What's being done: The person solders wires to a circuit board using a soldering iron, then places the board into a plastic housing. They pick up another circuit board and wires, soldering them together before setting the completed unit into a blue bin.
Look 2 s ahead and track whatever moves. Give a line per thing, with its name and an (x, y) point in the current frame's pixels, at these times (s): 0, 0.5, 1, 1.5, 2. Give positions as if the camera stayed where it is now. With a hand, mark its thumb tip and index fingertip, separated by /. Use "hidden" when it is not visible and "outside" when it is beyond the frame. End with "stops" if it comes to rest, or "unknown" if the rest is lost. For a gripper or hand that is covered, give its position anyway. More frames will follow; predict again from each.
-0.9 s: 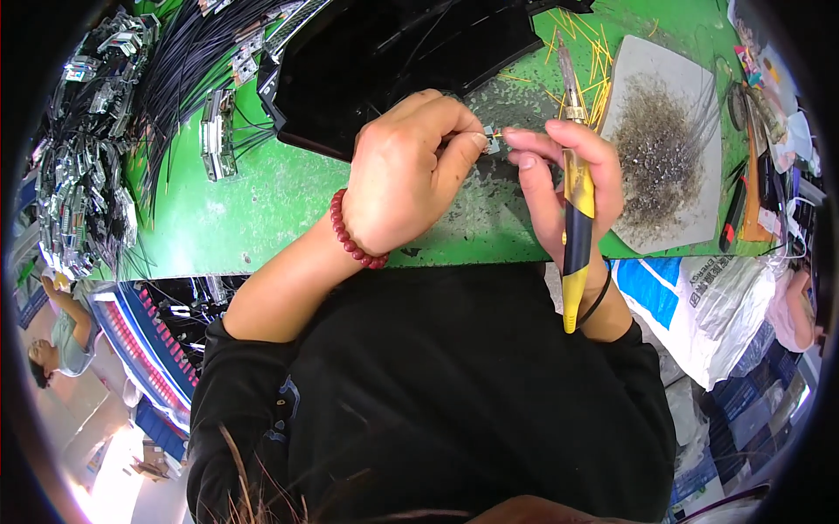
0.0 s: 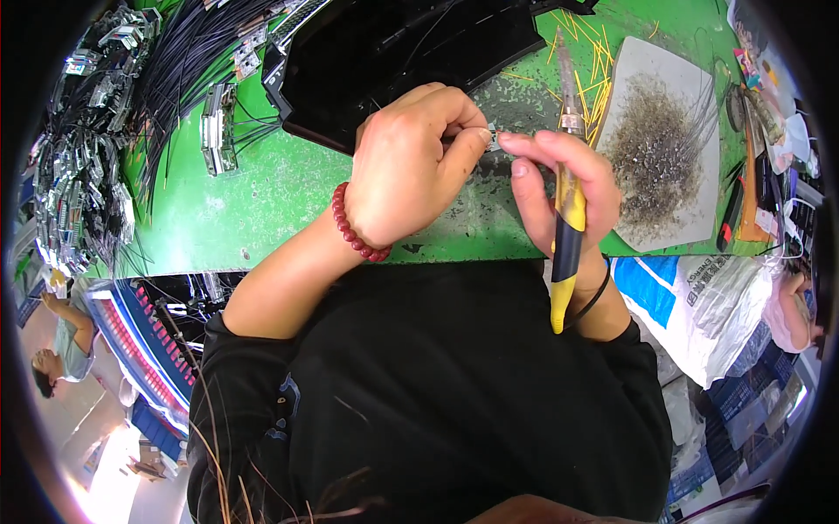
yellow and black soldering iron: (569, 199) (566, 182) (568, 181) (531, 167) (535, 176)
large black plastic housing: (397, 55) (397, 55) (397, 55) (382, 63) (383, 73)
right hand: (512, 161)/(529, 137) (495, 154)/(525, 106) (505, 143)/(532, 104) (499, 157)/(496, 116) (498, 163)/(511, 118)

